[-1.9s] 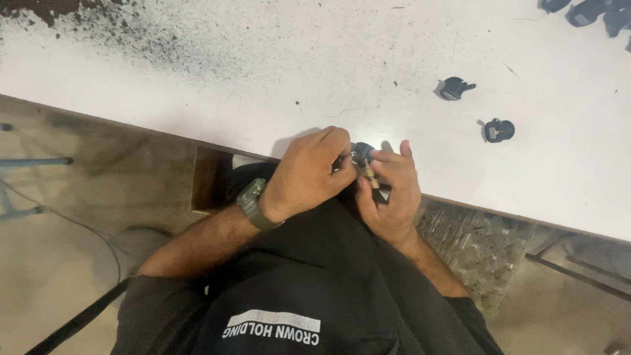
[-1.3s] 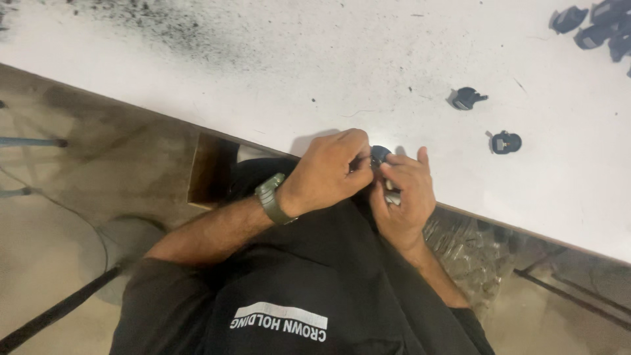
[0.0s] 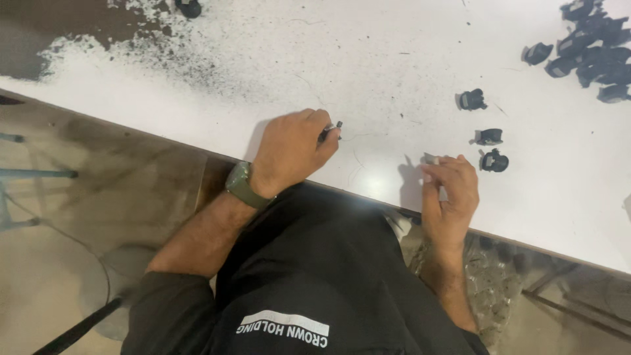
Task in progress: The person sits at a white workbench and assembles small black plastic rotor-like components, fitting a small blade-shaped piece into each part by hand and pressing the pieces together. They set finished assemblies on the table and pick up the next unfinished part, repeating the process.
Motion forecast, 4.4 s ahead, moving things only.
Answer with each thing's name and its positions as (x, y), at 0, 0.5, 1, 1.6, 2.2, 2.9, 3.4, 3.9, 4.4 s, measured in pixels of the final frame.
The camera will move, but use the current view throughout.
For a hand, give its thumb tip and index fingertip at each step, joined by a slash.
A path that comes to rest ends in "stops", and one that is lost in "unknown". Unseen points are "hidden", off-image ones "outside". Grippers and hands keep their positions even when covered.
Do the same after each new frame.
small blade with tape-wrapped handle: (431, 160) (378, 158) (383, 158) (381, 160) (381, 161) (380, 159) (378, 163) (373, 166) (371, 164)
black plastic rotor part: (329, 131) (366, 170) (363, 166) (365, 166) (367, 167) (364, 169) (365, 176) stops
left hand: (337, 134)/(322, 134) (357, 165)/(345, 167) (346, 190)/(331, 175) (354, 182)/(353, 175) (356, 180)/(355, 175) (344, 180)/(372, 139) (351, 174)/(354, 166) (337, 192)/(345, 180) (336, 175)/(335, 169)
right hand: (428, 178)/(425, 168) (355, 186)/(368, 164) (358, 188)/(373, 168) (361, 185)/(374, 167) (356, 183)/(374, 171) (358, 186)/(372, 168) (357, 188)/(370, 173) (350, 192)/(365, 174) (351, 191)/(365, 174)

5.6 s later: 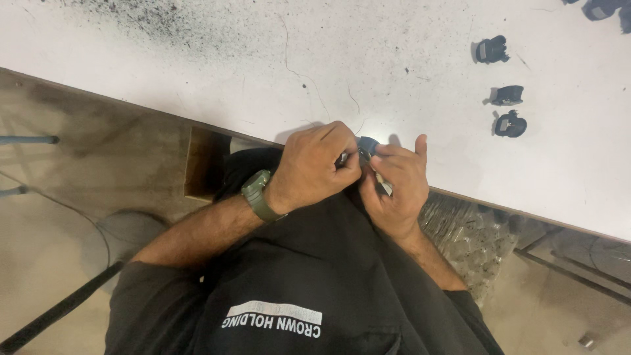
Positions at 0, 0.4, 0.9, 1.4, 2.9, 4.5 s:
small blade with tape-wrapped handle: (380, 177) (391, 151) (476, 73) (438, 11) (462, 9) (469, 28)
black plastic rotor part: (366, 148) (374, 134) (412, 99) (412, 99) outside outside
left hand: (352, 153)/(345, 151) (356, 139)/(351, 134) (229, 46)/(202, 3) (337, 95)/(343, 56) outside outside
right hand: (370, 167)/(375, 162) (382, 147)/(388, 136) (471, 96)/(470, 93) (448, 37)/(440, 27) (457, 11)/(455, 14) (464, 31)/(460, 29)

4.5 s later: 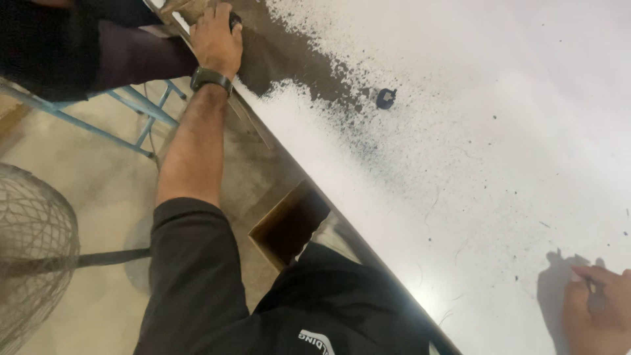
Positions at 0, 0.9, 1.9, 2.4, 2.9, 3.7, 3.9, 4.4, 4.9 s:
small blade with tape-wrapped handle: (586, 278) (543, 286) hidden hidden (542, 286) (537, 276) (538, 272) (547, 270) (558, 265)
black plastic rotor part: (234, 20) (231, 14) (234, 20) (237, 24) (240, 24) (245, 26) (251, 39) (278, 74) (326, 128)
left hand: (249, 6)/outside (233, 8)/outside (234, 15)/(229, 10) (230, 12)/(224, 10) (237, 11)/(232, 9) (244, 13)/(237, 12) (251, 27)/(243, 27) (276, 69)/(270, 69) (319, 130)/(316, 126)
right hand: (580, 278)/(576, 273) (530, 272)/(530, 272) (525, 260)/(524, 253) (515, 279)/(512, 270) (514, 278)/(507, 266) (532, 276)/(532, 277) (541, 286)/(537, 281) (539, 282)/(539, 276) (545, 276)/(554, 265)

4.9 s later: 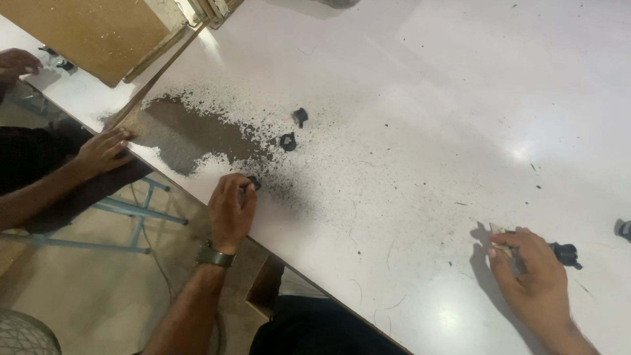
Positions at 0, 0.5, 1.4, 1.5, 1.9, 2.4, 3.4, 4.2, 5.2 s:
small blade with tape-wrapped handle: (500, 238) (489, 235) (493, 240) (493, 241) (497, 237) (507, 224) (483, 243) (433, 270) (419, 324)
black plastic rotor part: (251, 183) (361, 238) (387, 252) (387, 252) (387, 252) (287, 200) (265, 177) stops
black plastic rotor part: (300, 116) (300, 116) (300, 116) (300, 116) (300, 116) (300, 116) (412, 270) (414, 284) (413, 295)
left hand: (251, 186)/(247, 183) (357, 243)/(355, 239) (214, 118)/(188, 82) (247, 146)/(238, 112) (397, 271)/(408, 231) (301, 204)/(302, 174) (400, 265)/(416, 260) (400, 290)/(408, 284) (398, 306)/(399, 299)
right hand: (493, 253)/(497, 239) (493, 257)/(487, 244) (488, 262)/(487, 250) (488, 261)/(487, 251) (492, 253)/(490, 246) (501, 243)/(501, 234) (480, 268)/(474, 248) (413, 304)/(426, 280) (413, 322)/(418, 313)

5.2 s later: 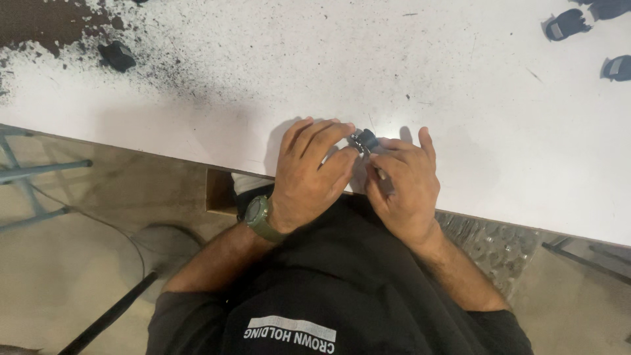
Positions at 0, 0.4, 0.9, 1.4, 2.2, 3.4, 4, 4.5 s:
small blade with tape-wrapped handle: (377, 168) (375, 169) (370, 169) (398, 144) (452, 95) (371, 91) stops
black plastic rotor part: (116, 56) (116, 56) (116, 56) (116, 56) (116, 56) (361, 117) stops
black plastic rotor part: (364, 142) (364, 143) (363, 141) (365, 138) (381, 129) stops
left hand: (353, 158)/(353, 151) (359, 160)/(359, 151) (350, 154)/(351, 145) (348, 154)/(349, 143) (149, 59)/(84, 40) (347, 130)/(344, 114) (352, 133)/(350, 104) (346, 121)/(343, 112)
right hand: (370, 168)/(375, 157) (368, 168)/(372, 161) (367, 169)/(368, 168) (371, 161)/(367, 156) (442, 122)/(444, 118) (356, 136)/(366, 105) stops

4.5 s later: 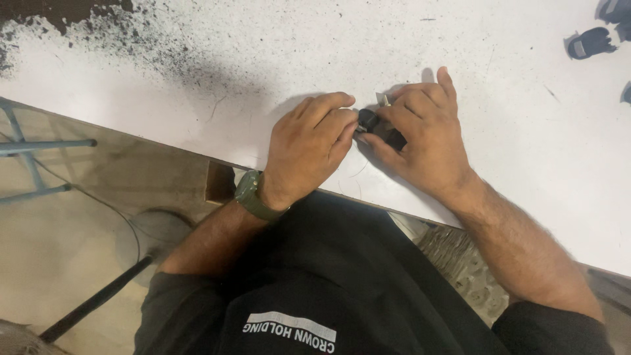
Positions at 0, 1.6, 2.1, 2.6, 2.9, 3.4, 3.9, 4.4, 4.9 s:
small blade with tape-wrapped handle: (383, 101) (406, 93) (406, 122) (408, 113) (412, 107) (405, 105) (410, 101) (416, 101) (414, 98)
right hand: (366, 141)/(377, 115) (394, 127)/(399, 99) (405, 136)/(398, 132) (400, 128)/(402, 116) (395, 131)/(402, 116) (396, 121)/(397, 104) (398, 126)/(404, 103) (406, 126)/(414, 107) (408, 124)/(413, 105)

